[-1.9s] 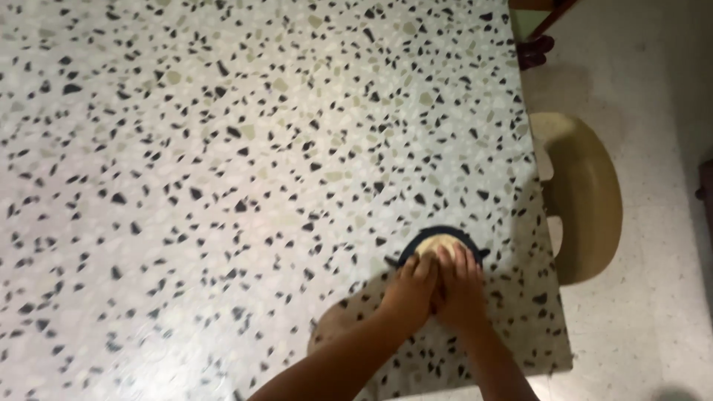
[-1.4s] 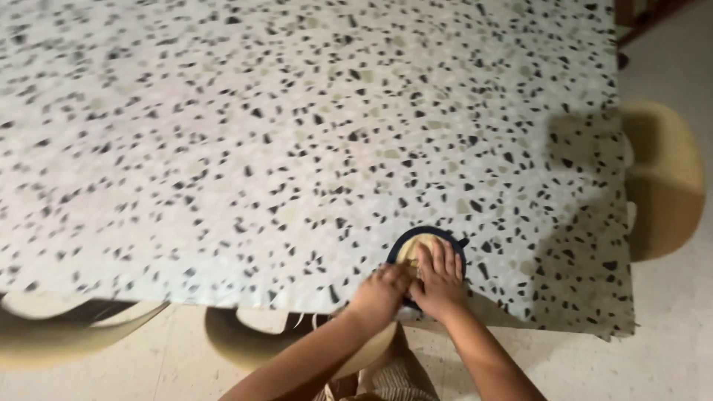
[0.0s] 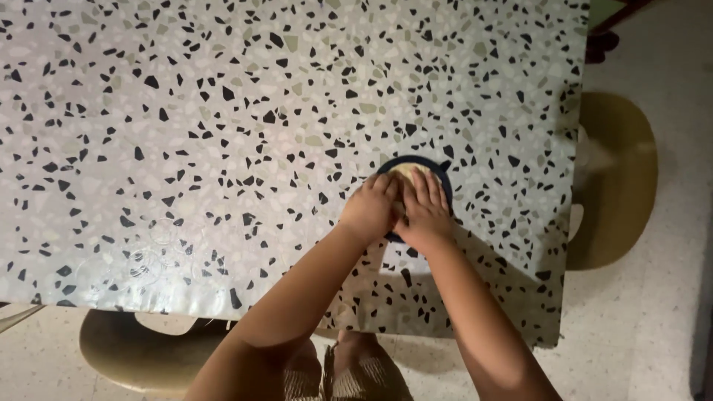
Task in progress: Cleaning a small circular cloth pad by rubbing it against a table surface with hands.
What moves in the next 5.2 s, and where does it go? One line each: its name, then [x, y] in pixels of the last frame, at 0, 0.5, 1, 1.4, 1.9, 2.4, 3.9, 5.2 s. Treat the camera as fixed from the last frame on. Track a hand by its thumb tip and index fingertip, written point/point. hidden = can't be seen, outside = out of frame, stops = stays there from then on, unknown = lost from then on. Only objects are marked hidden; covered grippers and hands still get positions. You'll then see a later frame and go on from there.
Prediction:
round beige cloth pad with navy trim: [412, 196] [391, 317] [324, 282] [407, 266] [510, 282] [435, 303] [560, 244] [559, 271]
left hand: [396, 209]/[396, 180] [365, 340]/[369, 307] [303, 305]/[299, 272] [382, 286]/[387, 255] [486, 291]/[496, 264] [406, 313]/[416, 286] [529, 253]/[541, 232] [521, 281]/[540, 255]
right hand: [393, 212]/[405, 175] [369, 339]/[378, 299] [311, 301]/[304, 263] [394, 281]/[396, 243] [492, 291]/[510, 264] [419, 310]/[435, 281] [557, 244]/[575, 222] [554, 277]/[569, 259]

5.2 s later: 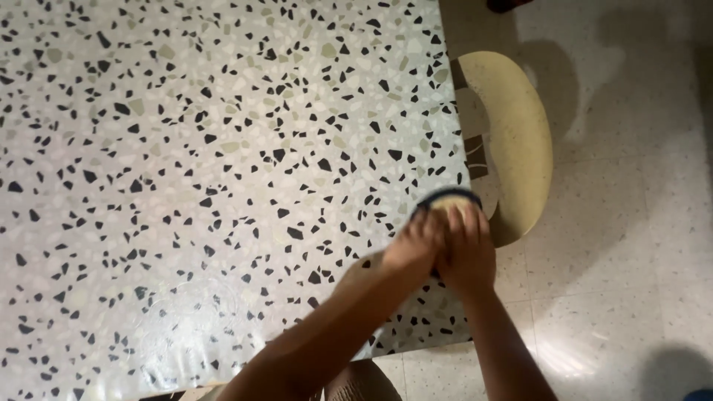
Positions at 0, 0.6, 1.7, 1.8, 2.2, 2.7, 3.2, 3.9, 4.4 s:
round beige cloth pad with navy trim: [448, 228] [456, 314] [240, 344] [233, 346] [258, 343] [381, 354] [432, 356] [423, 269] [411, 234]
left hand: [424, 249]/[436, 216] [434, 335]/[444, 308] [241, 382]/[226, 355] [236, 386]/[219, 358] [258, 385]/[247, 355] [365, 392]/[361, 358] [410, 392]/[412, 358] [397, 299]/[403, 260] [380, 257]/[390, 220]
right hand: [436, 238]/[440, 216] [440, 327]/[455, 299] [244, 375]/[207, 335] [236, 378]/[196, 340] [261, 376]/[229, 337] [368, 385]/[360, 341] [418, 394]/[412, 340] [402, 298]/[411, 248] [380, 260]/[400, 208]

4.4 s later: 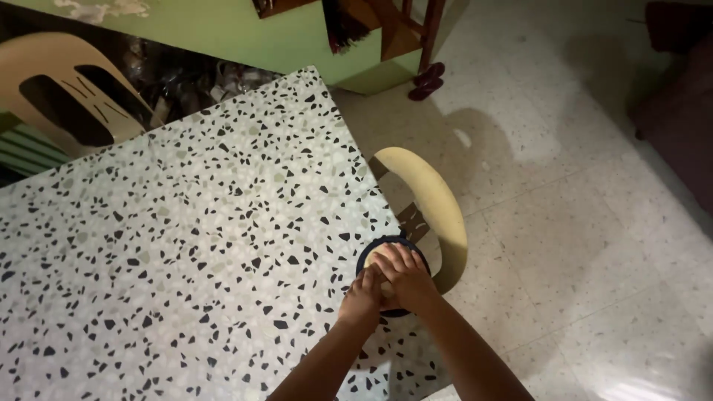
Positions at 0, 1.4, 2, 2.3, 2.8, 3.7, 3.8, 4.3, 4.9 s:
round beige cloth pad with navy trim: [393, 274] [354, 171] [380, 227] [387, 270] [371, 226] [316, 122] [313, 116] [295, 74] [290, 62]
left hand: [376, 302]/[375, 268] [347, 185]/[339, 169] [370, 250]/[360, 224] [376, 298]/[364, 267] [369, 253]/[362, 224] [315, 139]/[305, 121] [312, 132]/[302, 116] [294, 88]/[285, 73] [285, 66]/[278, 54]
right hand: [375, 303]/[375, 255] [352, 194]/[337, 152] [372, 256]/[363, 208] [379, 304]/[371, 253] [375, 256]/[356, 210] [316, 139]/[300, 105] [313, 132]/[297, 99] [299, 92]/[280, 56] [293, 77]/[280, 48]

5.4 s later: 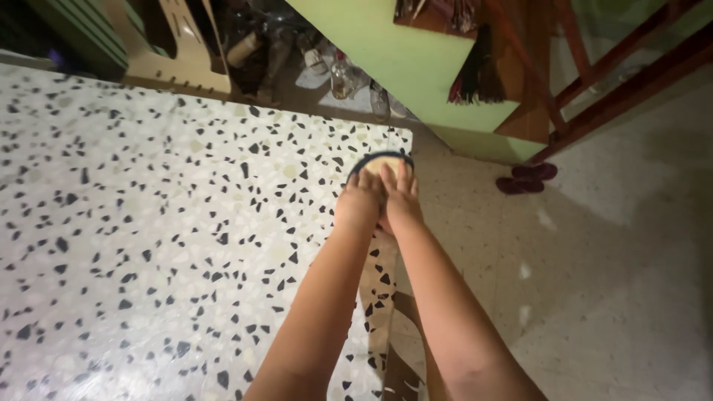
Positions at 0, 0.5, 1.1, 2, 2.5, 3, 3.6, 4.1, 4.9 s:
round beige cloth pad with navy trim: [381, 188] [368, 275] outside outside [295, 286] [325, 171] [301, 160] [222, 234] outside
left hand: [375, 193]/[375, 172] [357, 295]/[353, 256] outside outside [282, 307]/[288, 272] [313, 189]/[315, 164] [290, 178]/[291, 150] [210, 255]/[209, 223] outside
right hand: [378, 182]/[393, 160] [368, 298]/[359, 246] outside outside [281, 321]/[277, 256] [321, 199]/[314, 144] [285, 184]/[286, 129] [209, 269]/[197, 208] outside

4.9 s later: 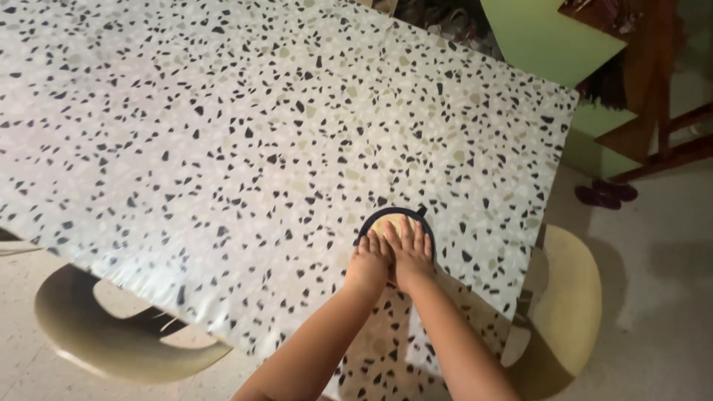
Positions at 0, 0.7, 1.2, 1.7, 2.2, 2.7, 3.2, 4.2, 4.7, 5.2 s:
round beige cloth pad with navy trim: [397, 246] [393, 375] [347, 330] [298, 265] [263, 205] [282, 190] [371, 270] [299, 352] [221, 313] [172, 270]
left hand: [381, 259]/[380, 234] outside/[375, 367] [329, 362]/[330, 326] [284, 293]/[283, 264] [251, 226]/[248, 201] [269, 206]/[273, 182] [359, 287]/[365, 256] [281, 391]/[282, 352] [207, 352]/[200, 319] [165, 305]/[157, 276]
right hand: [388, 270]/[388, 222] outside/[381, 356] [339, 352]/[331, 310] [300, 287]/[283, 246] [261, 221]/[248, 188] [280, 210]/[275, 167] [357, 293]/[367, 246] [296, 390]/[290, 332] [237, 333]/[206, 299] [175, 291]/[149, 256]

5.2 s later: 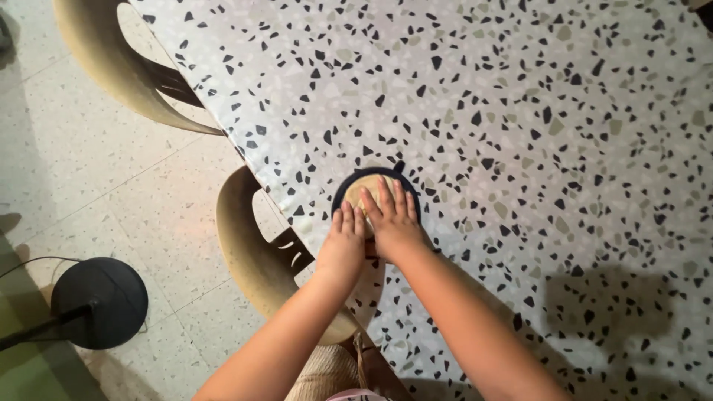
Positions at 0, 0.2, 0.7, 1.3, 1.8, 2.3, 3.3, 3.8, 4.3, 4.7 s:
round beige cloth pad with navy trim: [375, 212] [367, 187] [369, 199] [441, 347] outside outside [417, 282] [420, 282] outside outside
left hand: [356, 242]/[358, 209] [346, 215]/[347, 182] [347, 224]/[349, 190] [412, 360]/[420, 327] outside outside [382, 290]/[401, 265] [382, 290]/[405, 265] outside/[462, 394] outside
right hand: [371, 234]/[363, 188] [367, 204]/[354, 164] [372, 210]/[358, 174] [446, 370]/[441, 331] outside outside [388, 310]/[419, 262] [391, 311]/[425, 269] outside outside

